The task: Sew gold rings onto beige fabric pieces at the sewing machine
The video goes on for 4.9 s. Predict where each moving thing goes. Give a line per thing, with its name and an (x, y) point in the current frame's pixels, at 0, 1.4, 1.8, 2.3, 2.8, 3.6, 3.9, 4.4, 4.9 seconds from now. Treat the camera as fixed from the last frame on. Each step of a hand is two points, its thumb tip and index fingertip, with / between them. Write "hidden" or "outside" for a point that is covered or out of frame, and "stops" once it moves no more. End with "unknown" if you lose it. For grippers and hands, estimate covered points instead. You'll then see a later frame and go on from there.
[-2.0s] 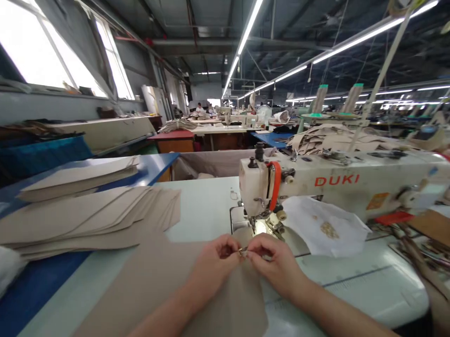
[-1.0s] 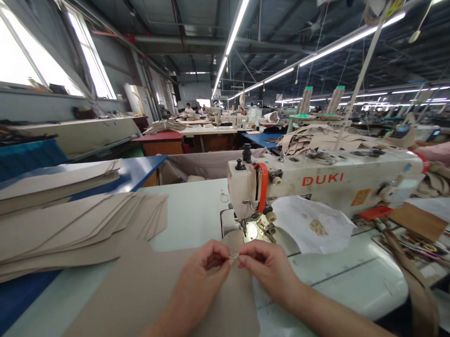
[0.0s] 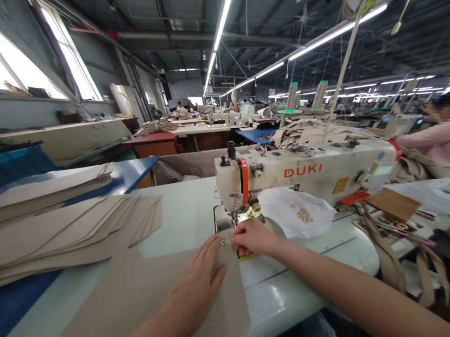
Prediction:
large beige fabric piece: (160, 298) (169, 288) (169, 282) (168, 286) (170, 282) (171, 281) (170, 281) (167, 289) (179, 269)
small gold ring with tab: (224, 242) (233, 241) (233, 241) (233, 242) (234, 241) (234, 241) (234, 240) (232, 241) hidden
left hand: (220, 265)/(221, 240) (229, 242)/(232, 249) (228, 242)/(232, 248) (229, 242)/(232, 249) (231, 240)/(234, 246) (230, 240)/(233, 246) (230, 240)/(234, 247) (227, 242)/(232, 245) (233, 232)/(239, 234)
right hand: (236, 243)/(236, 246) (236, 260)/(236, 259) (236, 259)/(234, 258) (235, 260)/(235, 261) (236, 261)/(238, 264) (235, 261)/(237, 264) (235, 261)/(235, 262) (235, 260)/(235, 259) (241, 250)/(242, 247)

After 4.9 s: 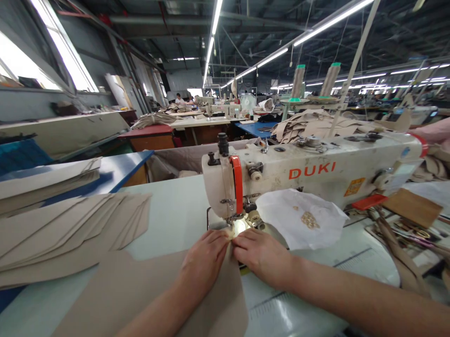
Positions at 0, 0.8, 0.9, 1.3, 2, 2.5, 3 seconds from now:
large beige fabric piece: (156, 296) (169, 274) (170, 272) (168, 280) (166, 282) (166, 284) (158, 290)
left hand: (228, 242)/(234, 244) (231, 229)/(235, 233) (231, 229)/(235, 232) (230, 229)/(234, 233) (229, 229)/(233, 233) stops
right hand: (236, 262)/(238, 259) (238, 247)/(238, 246) (238, 246)/(239, 246) (239, 251)/(238, 248) stops

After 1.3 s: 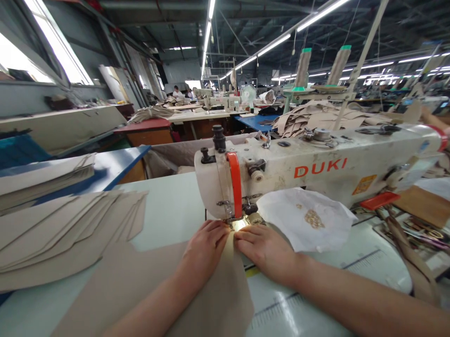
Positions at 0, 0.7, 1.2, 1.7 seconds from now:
large beige fabric piece: (160, 288) (159, 289) (159, 292) (150, 298)

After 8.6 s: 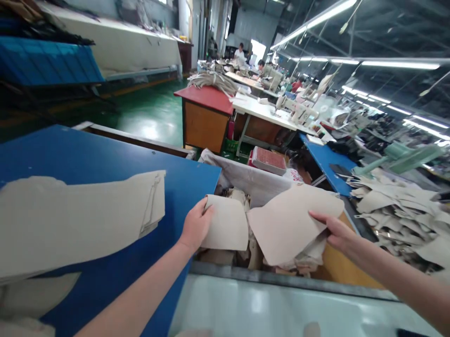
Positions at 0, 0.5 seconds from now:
stack of beige fabric panels: (294, 225) outside
right hand: (306, 213)/(305, 212) outside

